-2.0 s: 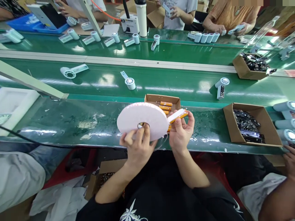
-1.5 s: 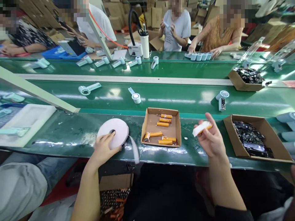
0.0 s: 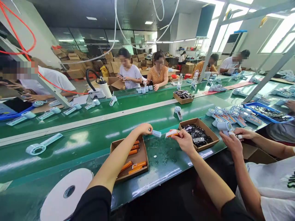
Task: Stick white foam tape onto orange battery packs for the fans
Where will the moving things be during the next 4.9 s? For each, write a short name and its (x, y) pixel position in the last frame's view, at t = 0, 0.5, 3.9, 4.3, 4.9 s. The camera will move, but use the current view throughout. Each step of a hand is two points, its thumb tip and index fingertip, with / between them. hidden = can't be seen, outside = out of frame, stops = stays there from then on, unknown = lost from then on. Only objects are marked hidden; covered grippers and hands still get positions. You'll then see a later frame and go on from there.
white foam tape roll: (68, 193) (68, 193) outside outside (69, 180)
orange battery pack: (172, 133) (154, 133) (147, 127) stops
light blue fan housing: (155, 133) (153, 136) (142, 127) stops
left hand: (153, 135)/(151, 133) (155, 131)/(154, 130) (79, 217)/(69, 201) outside (87, 199)/(88, 181)
right hand: (172, 136)/(182, 138) (159, 133)/(160, 128) (117, 216)/(115, 201) (115, 187)/(112, 184) (127, 165)/(123, 167)

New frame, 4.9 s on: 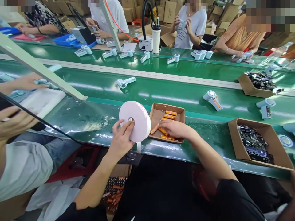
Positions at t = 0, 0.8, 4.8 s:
white foam tape roll: (135, 121) (139, 127) (86, 144)
orange battery pack: (163, 131) (173, 121) (153, 178)
left hand: (131, 134)/(135, 124) (131, 139)/(140, 128) (117, 162)/(95, 150)
right hand: (164, 128)/(158, 126) (170, 125)/(171, 121) (156, 180)/(153, 167)

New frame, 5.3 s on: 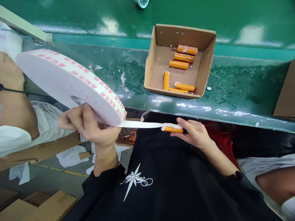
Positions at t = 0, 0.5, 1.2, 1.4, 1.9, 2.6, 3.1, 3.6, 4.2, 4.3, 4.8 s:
white foam tape roll: (72, 95) (87, 89) (138, 97) (138, 94) (147, 94) (80, 81) stops
orange battery pack: (173, 129) (189, 117) (197, 99) (200, 98) (202, 94) (263, 96) (265, 93) (274, 94) outside outside (278, 35)
light blue fan housing: (142, 3) (142, 3) (142, 3) (142, 3) (142, 3) (142, 3) outside (217, 3) (242, 48) (251, 39) (246, 45)
right hand: (173, 133)/(180, 118) (187, 124)/(195, 105) (190, 108)/(234, 66) (192, 104)/(265, 62) (192, 98)/(209, 89) (254, 97)/(272, 89) (250, 95)/(255, 86) (254, 95)/(255, 85) (293, 74)/(294, 64) outside (263, 42)/(265, 28)

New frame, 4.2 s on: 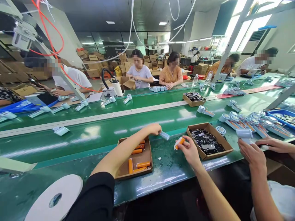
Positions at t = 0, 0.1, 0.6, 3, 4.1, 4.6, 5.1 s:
white foam tape roll: (55, 200) (55, 200) (55, 200) hidden (100, 168) (81, 177) (79, 178)
orange battery pack: (179, 143) (174, 132) (173, 130) (185, 120) stops
orange battery pack: (143, 165) (143, 165) (143, 165) (139, 163) (129, 159) (178, 130) (183, 157)
light blue fan housing: (164, 135) (164, 132) (167, 133) (182, 117) stops
light blue fan housing: (60, 130) (60, 130) (60, 130) (60, 130) (60, 130) (60, 130) (80, 126)
right hand: (178, 143)/(181, 137) (172, 133)/(173, 128) (168, 132)/(166, 128) (140, 163)/(135, 163) (130, 166)/(132, 155) (176, 132)/(181, 126) (184, 157)/(192, 153)

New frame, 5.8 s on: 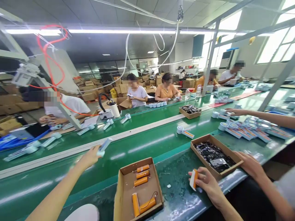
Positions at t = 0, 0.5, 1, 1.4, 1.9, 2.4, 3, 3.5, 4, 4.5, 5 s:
white foam tape roll: (83, 214) (83, 214) (83, 214) (83, 214) (83, 214) outside outside outside (104, 217) (106, 211) outside
orange battery pack: (194, 179) (194, 179) (170, 148) (170, 148) hidden hidden (162, 155) stops
orange battery pack: (136, 204) (136, 204) (136, 204) (136, 204) (136, 204) (136, 204) (136, 204) (136, 190) (139, 194) (140, 198) (175, 146)
light blue fan housing: (104, 146) (167, 154) (169, 155) (168, 154) (169, 151) (165, 141) (158, 153) stops
left hand: (102, 156)/(103, 148) (159, 154)/(163, 153) (168, 149)/(166, 145) (170, 147)/(168, 144) (172, 145)/(170, 142) outside outside outside outside outside/(115, 217) outside
right hand: (197, 178)/(199, 173) (196, 180)/(196, 169) (171, 151)/(168, 144) (170, 153)/(168, 146) (172, 151)/(172, 147) (168, 141)/(170, 140) outside (137, 202)/(133, 194) (134, 216)/(138, 190) (138, 211)/(136, 191) (173, 152)/(172, 148)

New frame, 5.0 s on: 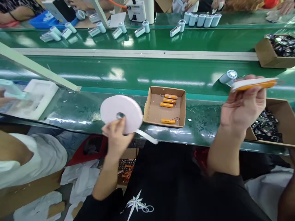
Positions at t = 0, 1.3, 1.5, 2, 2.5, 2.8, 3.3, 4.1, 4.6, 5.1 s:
orange battery pack: (254, 85) (169, 143) (168, 147) (169, 144) (173, 146) (172, 146) (173, 145) (175, 148) (176, 150) (177, 151)
left hand: (135, 131)/(129, 119) (165, 141)/(166, 140) (167, 142)/(168, 140) (171, 144)/(171, 135) (173, 151)/(174, 144) (174, 150)/(174, 145) (173, 148)/(174, 146) (174, 152)/(178, 147) (174, 153)/(179, 149) (175, 154)/(178, 151)
right hand: (232, 93)/(238, 87) (174, 147)/(170, 145) (172, 150)/(168, 148) (180, 144)/(177, 143) (178, 145)/(175, 144) (177, 145)/(174, 142) (178, 144)/(175, 140) (178, 145)/(177, 141) (178, 146)/(177, 143) (177, 148)/(175, 146)

